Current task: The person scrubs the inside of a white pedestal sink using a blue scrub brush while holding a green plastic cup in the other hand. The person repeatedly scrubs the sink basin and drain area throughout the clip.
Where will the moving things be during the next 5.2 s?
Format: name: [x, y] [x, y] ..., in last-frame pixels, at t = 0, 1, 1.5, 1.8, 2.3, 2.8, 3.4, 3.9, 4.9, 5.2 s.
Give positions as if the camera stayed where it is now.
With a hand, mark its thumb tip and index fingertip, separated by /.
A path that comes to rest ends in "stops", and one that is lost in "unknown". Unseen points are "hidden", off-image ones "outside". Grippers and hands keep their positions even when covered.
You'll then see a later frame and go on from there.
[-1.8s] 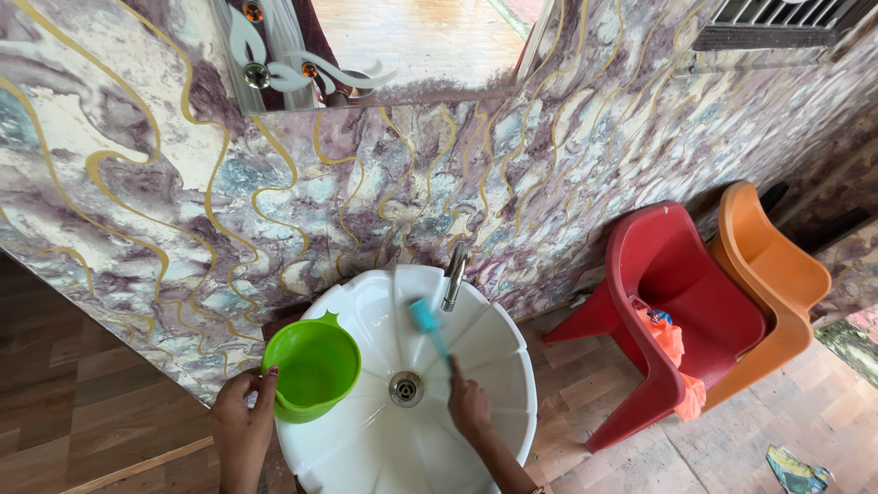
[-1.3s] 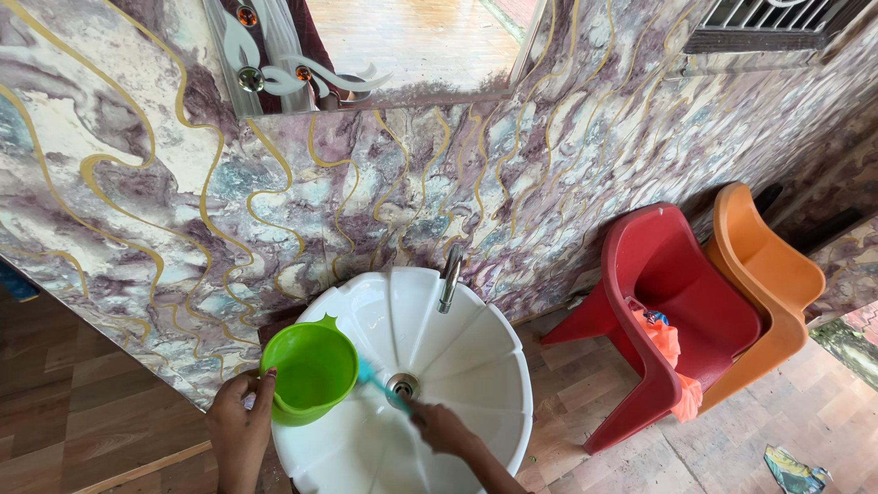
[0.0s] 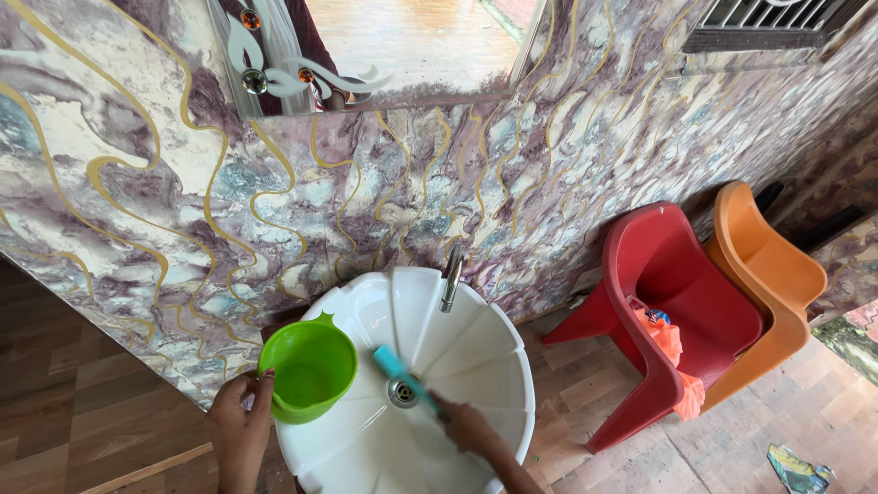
blue scrub brush: [405, 377] [386, 405] [433, 357] [383, 418] [378, 431] [414, 389] [447, 351] [443, 331] [399, 360] [411, 346]
right hand: [439, 418]/[430, 387] [429, 443]/[413, 414] [455, 406]/[452, 377] [437, 448]/[420, 424] [428, 462]/[411, 437] [444, 426]/[439, 403] [468, 397]/[470, 373] [462, 381]/[460, 357] [436, 394]/[429, 369] [439, 387]/[437, 359]

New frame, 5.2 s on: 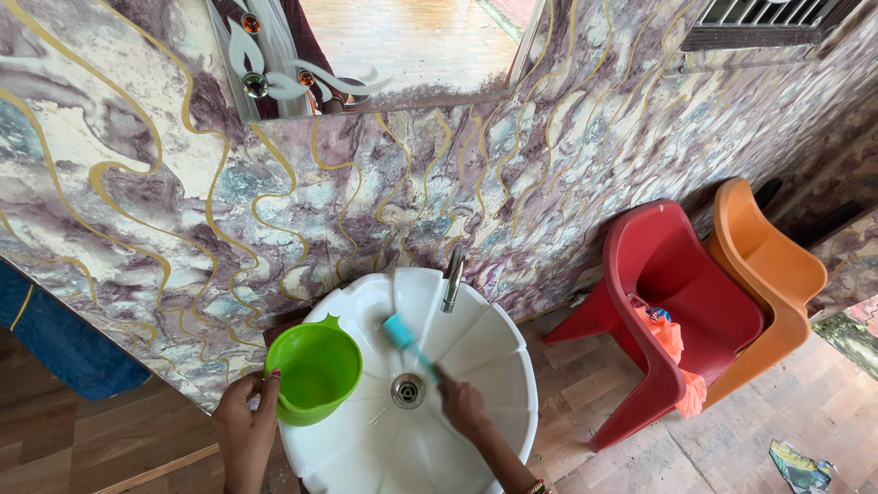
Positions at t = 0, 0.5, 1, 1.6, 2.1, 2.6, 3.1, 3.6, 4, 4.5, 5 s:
blue scrub brush: [412, 347] [442, 341] [426, 374] [423, 394] [382, 463] [437, 428] [464, 385] [449, 355] [392, 402] [385, 393] [382, 372]
right hand: [439, 388]/[437, 360] [464, 385]/[464, 359] [459, 412]/[456, 384] [458, 420]/[451, 398] [441, 474]/[424, 459] [473, 450]/[465, 430] [489, 423]/[488, 398] [473, 400]/[475, 374] [437, 425]/[429, 400] [421, 419]/[415, 397] [416, 414]/[410, 389]

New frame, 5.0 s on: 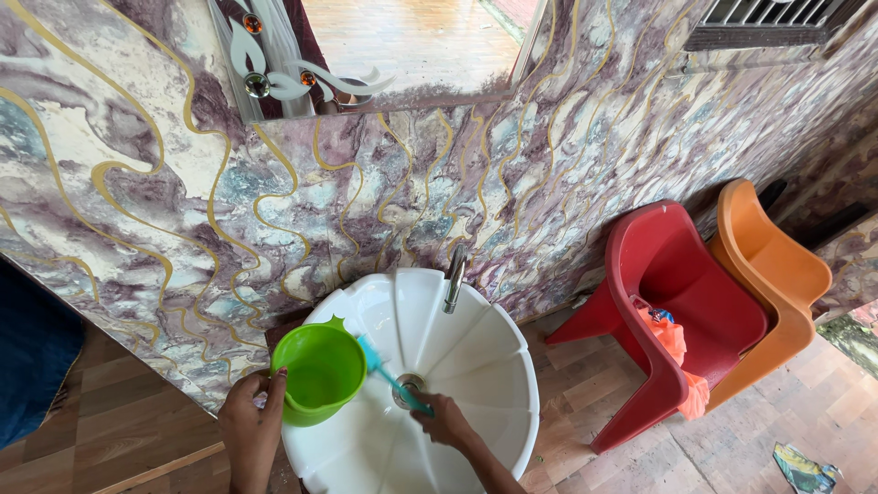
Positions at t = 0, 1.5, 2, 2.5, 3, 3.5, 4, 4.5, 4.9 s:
blue scrub brush: [383, 372] [437, 329] [422, 332] [418, 362] [415, 392] [391, 402] [415, 402] [466, 365] [451, 380]
right hand: [417, 414]/[411, 389] [449, 382]/[453, 354] [437, 382]/[439, 352] [445, 405]/[441, 374] [444, 430]/[436, 399] [430, 441]/[420, 410] [442, 448]/[438, 414] [482, 416]/[482, 389] [476, 424]/[472, 395]

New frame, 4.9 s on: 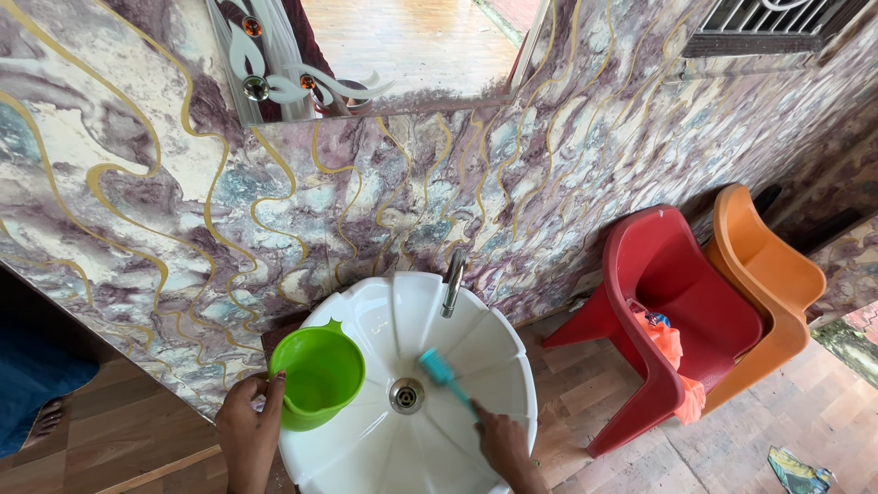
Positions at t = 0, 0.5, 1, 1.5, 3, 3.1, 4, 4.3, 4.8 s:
blue scrub brush: [451, 383] [431, 431] [413, 467] [397, 420] [432, 326] [420, 333] [419, 383] [431, 352] [440, 334]
right hand: [477, 427]/[473, 398] [477, 458]/[459, 437] [477, 485]/[456, 469] [448, 458]/[431, 427] [442, 382]/[446, 348] [431, 392]/[433, 356] [447, 433]/[445, 398] [445, 407]/[450, 371] [452, 391]/[459, 357]

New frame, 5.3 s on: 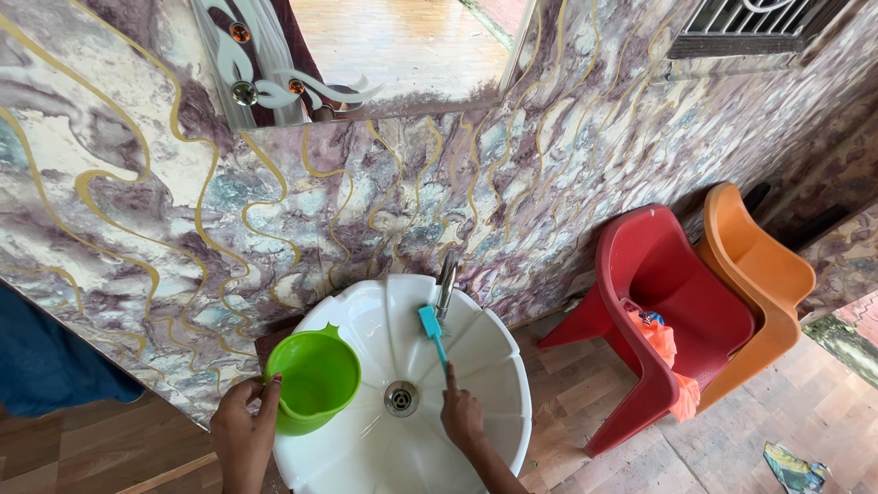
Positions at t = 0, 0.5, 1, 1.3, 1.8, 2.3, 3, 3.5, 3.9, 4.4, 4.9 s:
blue scrub brush: [438, 339] [427, 386] [400, 437] [470, 369] [478, 392] [450, 421] [445, 350] [430, 338] [365, 402] [376, 383] [421, 362]
right hand: [442, 396]/[450, 362] [457, 429]/[451, 397] [447, 470]/[433, 448] [492, 419]/[492, 392] [511, 435]/[505, 409] [495, 449]/[483, 428] [461, 403]/[463, 373] [444, 394]/[447, 363] [396, 442]/[388, 406] [401, 437]/[398, 399] [432, 422]/[439, 387]

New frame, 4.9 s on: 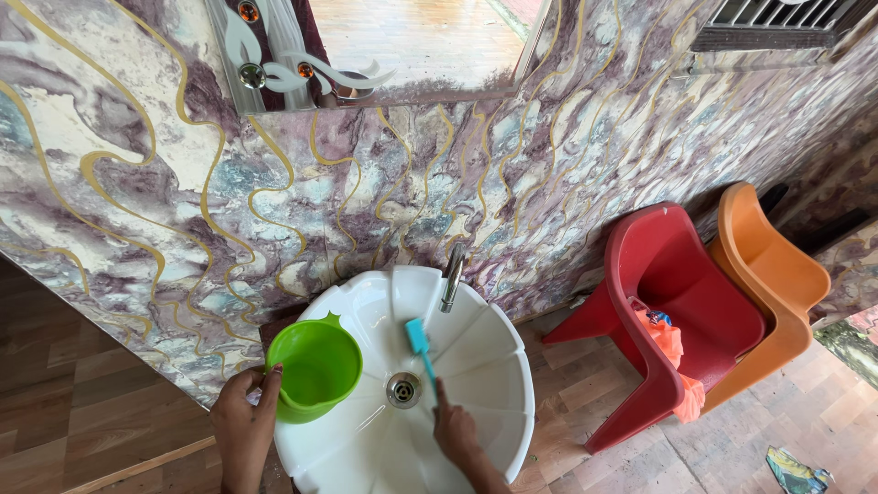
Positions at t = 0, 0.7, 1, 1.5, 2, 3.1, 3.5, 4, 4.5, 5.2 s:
blue scrub brush: [424, 354] [393, 404] [438, 390] [424, 424] [435, 447] [395, 438] [405, 397] [423, 352] [415, 332] [382, 382]
right hand: [434, 414]/[441, 379] [426, 451]/[419, 418] [462, 439]/[459, 411] [460, 463]/[449, 436] [482, 476]/[468, 451] [443, 470]/[424, 444] [436, 451]/[432, 407] [430, 417]/[435, 374] [427, 394]/[430, 355] [413, 429]/[404, 390]

